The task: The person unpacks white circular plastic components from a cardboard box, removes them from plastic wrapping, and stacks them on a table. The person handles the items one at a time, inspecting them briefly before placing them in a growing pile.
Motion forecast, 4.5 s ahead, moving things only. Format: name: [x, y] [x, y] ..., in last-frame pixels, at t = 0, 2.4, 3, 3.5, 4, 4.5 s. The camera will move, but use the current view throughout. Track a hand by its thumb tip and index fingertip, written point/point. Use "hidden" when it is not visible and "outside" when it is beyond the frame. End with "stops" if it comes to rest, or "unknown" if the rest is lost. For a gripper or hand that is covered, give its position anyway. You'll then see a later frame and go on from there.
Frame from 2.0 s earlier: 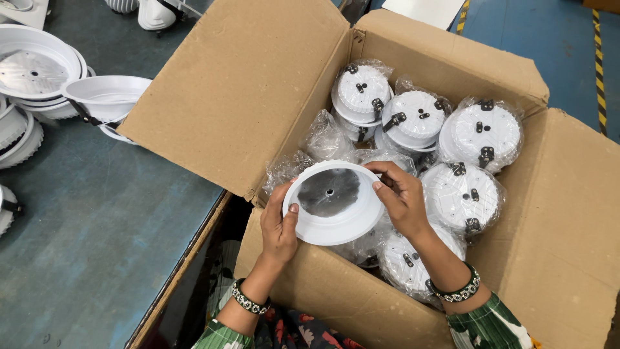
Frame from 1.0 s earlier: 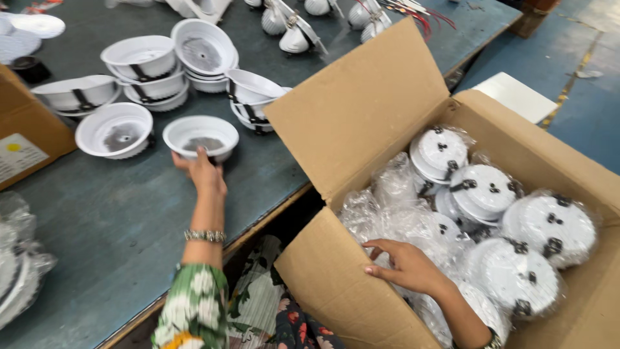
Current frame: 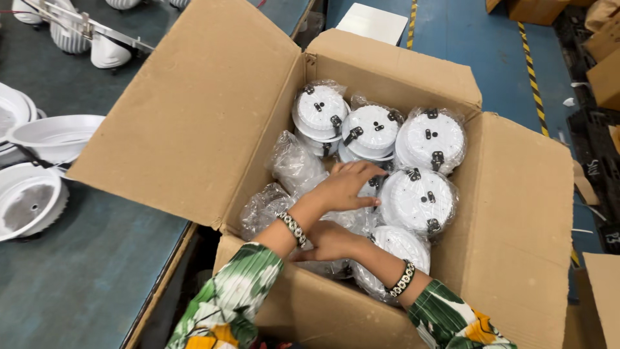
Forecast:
white round housing in clear plastic bag: [418, 200] [418, 200] [412, 199] [386, 191] [376, 164] [385, 175]
left hand: [374, 208]/[381, 176] [337, 218]/[337, 206] [332, 224]/[330, 212] [373, 187]/[355, 177] [369, 197]/[375, 180] [369, 185]/[359, 165]
right hand: [292, 262]/[292, 237] outside [407, 186]/[435, 167] [393, 179]/[390, 161] [435, 156]/[399, 155] [412, 165]/[412, 156]

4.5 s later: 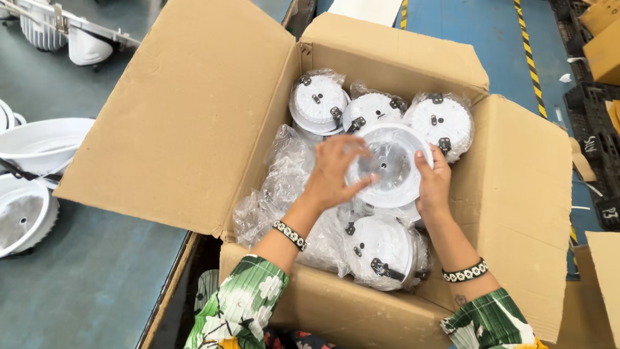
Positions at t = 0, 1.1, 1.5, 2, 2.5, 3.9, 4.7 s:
white round housing in clear plastic bag: [389, 166] [371, 199] [370, 201] [369, 217] [356, 234] [364, 216] [345, 209]
left hand: [375, 178]/[364, 157] [375, 183]/[371, 167] [374, 180]/[369, 167] [377, 187]/[372, 172] [369, 191]/[365, 193] [328, 133]/[334, 144] [332, 135]/[337, 144]
right hand: [418, 153]/[416, 144] [379, 180]/[379, 164] [386, 174]/[373, 164] [400, 160]/[390, 184] [373, 177]/[373, 187] [405, 160]/[386, 172] [356, 195]/[357, 183]

